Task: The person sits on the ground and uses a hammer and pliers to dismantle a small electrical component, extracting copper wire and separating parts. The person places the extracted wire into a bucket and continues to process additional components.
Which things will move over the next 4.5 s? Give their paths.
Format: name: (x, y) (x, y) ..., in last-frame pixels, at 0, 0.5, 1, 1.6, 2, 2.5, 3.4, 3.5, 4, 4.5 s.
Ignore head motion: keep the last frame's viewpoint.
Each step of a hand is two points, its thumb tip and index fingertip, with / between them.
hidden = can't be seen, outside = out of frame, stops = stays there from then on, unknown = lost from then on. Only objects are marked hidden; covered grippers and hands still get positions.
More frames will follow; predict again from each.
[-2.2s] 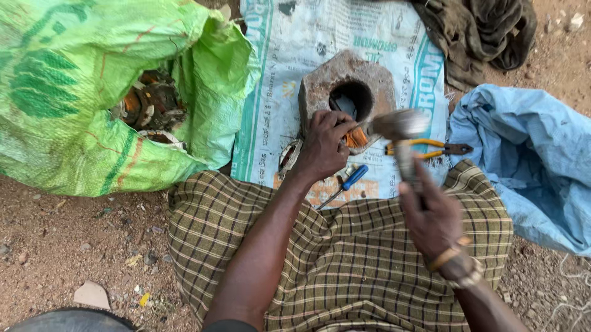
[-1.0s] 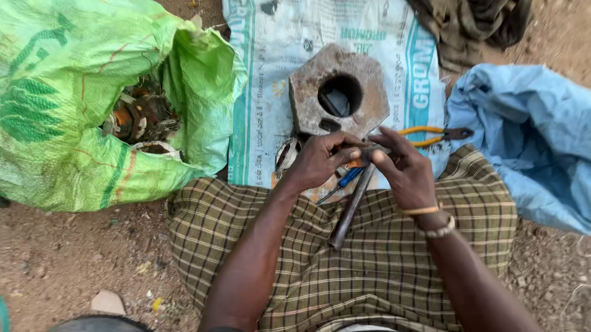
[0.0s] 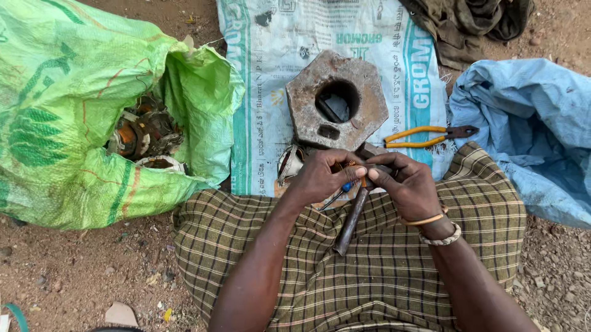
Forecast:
metal-handled hammer: (360, 198) (360, 198) (360, 198) (360, 198) (360, 198) (360, 198) (399, 193) (405, 191) (397, 188) (362, 203)
copper wire coil bundle: (356, 172) (360, 173) (310, 160) (338, 174) (352, 180) (349, 170) (342, 142) (339, 142) (340, 142) (358, 157)
left hand: (363, 173)/(362, 169) (358, 160)/(353, 162) (306, 138)/(312, 146) (340, 159)/(339, 162) (355, 166)/(354, 164) (351, 166)/(339, 163) (333, 146)/(333, 125) (333, 147)/(332, 122) (339, 157)/(336, 126) (354, 157)/(355, 148)
right hand: (374, 173)/(372, 162) (369, 171)/(374, 165) (401, 170)/(403, 166) (492, 149)/(519, 115) (365, 184)/(359, 172) (364, 177)/(361, 170) (393, 192)/(396, 180) (400, 201)/(416, 173) (388, 188)/(399, 168) (371, 157)/(374, 138)

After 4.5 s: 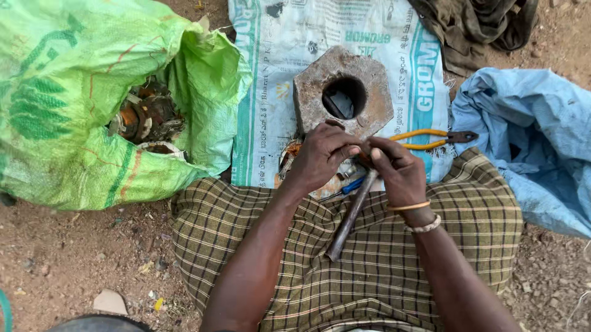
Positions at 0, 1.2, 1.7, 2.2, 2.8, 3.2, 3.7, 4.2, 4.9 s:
copper wire coil bundle: (362, 153) (354, 156) (356, 165) (355, 163) (350, 161) (329, 159) (302, 156) (302, 156) (329, 149)
left hand: (358, 152)/(359, 144) (356, 148)/(358, 157) (364, 178)/(357, 171) (359, 172)/(350, 167) (355, 164)/(348, 155) (337, 150)/(336, 147) (289, 110)/(284, 112) (295, 114)/(294, 115) (324, 125)/(325, 121)
right hand: (373, 154)/(377, 135) (365, 153)/(360, 141) (380, 151)/(375, 146) (373, 154)/(365, 145) (373, 157)/(371, 151) (373, 166)/(371, 161) (405, 177)/(400, 173) (511, 155)/(527, 137) (337, 157)/(334, 154)

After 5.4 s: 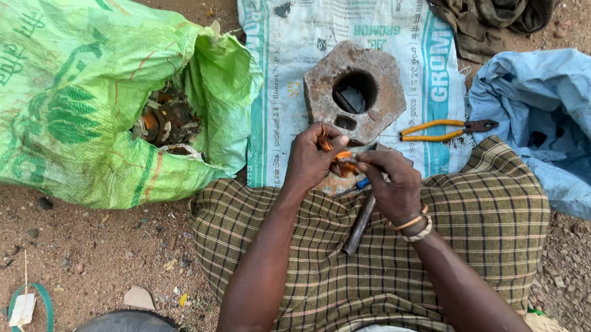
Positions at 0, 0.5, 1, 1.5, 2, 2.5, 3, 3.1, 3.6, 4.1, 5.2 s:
copper wire coil bundle: (343, 160) (355, 171) (352, 164) (357, 168) (359, 168) (338, 164) (328, 155) (330, 149) (325, 136) (322, 142) (336, 146)
left hand: (349, 141)/(343, 142) (356, 152)/(354, 154) (359, 167)/(357, 156) (356, 159)/(359, 150) (355, 158)/(357, 151) (338, 145)/(339, 142) (329, 139)/(328, 135) (330, 145)/(330, 136) (313, 122)/(311, 114) (319, 125)/(317, 117) (345, 148)/(345, 137)
right hand: (360, 165)/(362, 155) (382, 162)/(382, 151) (372, 164)/(371, 155) (385, 157)/(383, 150) (549, 133)/(554, 128) (412, 141)/(419, 136) (457, 120)/(451, 121) (522, 114)/(531, 120) (367, 175)/(370, 177) (359, 173)/(358, 171) (348, 156)/(350, 140)

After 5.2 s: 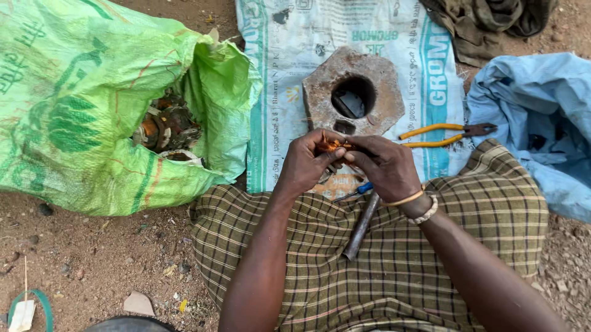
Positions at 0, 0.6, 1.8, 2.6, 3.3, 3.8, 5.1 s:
copper wire coil bundle: (336, 148) (343, 152) (356, 162) (359, 166) (356, 165) (360, 174) (380, 167)
left hand: (345, 150)/(345, 139) (342, 147)/(341, 144) (357, 161)/(349, 156) (364, 164)/(359, 150) (354, 156)/(355, 141) (357, 163)/(360, 152) (404, 138)/(400, 109)
right hand: (348, 158)/(350, 142) (353, 160)/(359, 146) (367, 155)/(368, 147) (367, 157)/(372, 152) (364, 160)/(364, 152) (369, 160)/(363, 155) (365, 172)/(369, 154)

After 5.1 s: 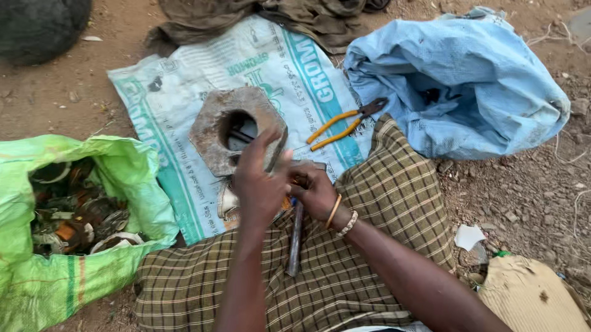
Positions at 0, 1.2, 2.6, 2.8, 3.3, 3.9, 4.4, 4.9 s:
copper wire coil bundle: (299, 179) (277, 214) (284, 181) (289, 182) (260, 193) (284, 184) (258, 194) (230, 215)
left hand: (288, 153)/(273, 131) (273, 194)/(274, 188) (292, 190)/(288, 184) (293, 195)/(288, 187) (264, 189)/(263, 188) (253, 162)/(260, 163) (230, 183)/(238, 193) (287, 216)/(268, 196)
right hand: (288, 189)/(285, 172) (283, 199)/(281, 187) (299, 169)/(293, 172) (303, 166)/(298, 167) (380, 145)/(361, 139) (310, 206)/(295, 172) (295, 198)/(284, 175) (289, 197)/(283, 191)

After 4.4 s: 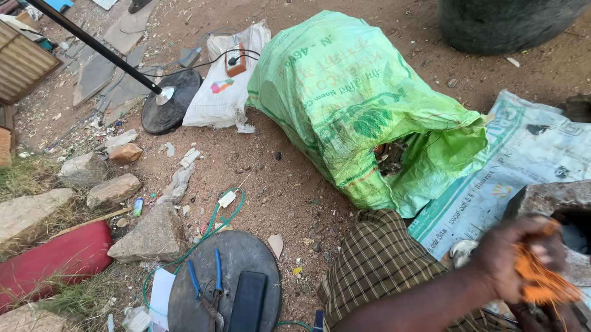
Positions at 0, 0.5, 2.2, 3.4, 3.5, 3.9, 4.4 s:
copper wire coil bundle: (540, 272) (483, 247) hidden hidden hidden hidden hidden
copper-wound steel core piece: hidden hidden (522, 258) (520, 266) (515, 260) (523, 260) (533, 272)
left hand: (529, 238)/(525, 249) (534, 314)/(533, 281) (532, 262)/(537, 245) (524, 259)/(527, 254) (523, 257)/(527, 249) (522, 261)/(529, 248) (530, 260)/(533, 254)
right hand: (513, 306)/(528, 283) (511, 299)/(513, 290) unknown

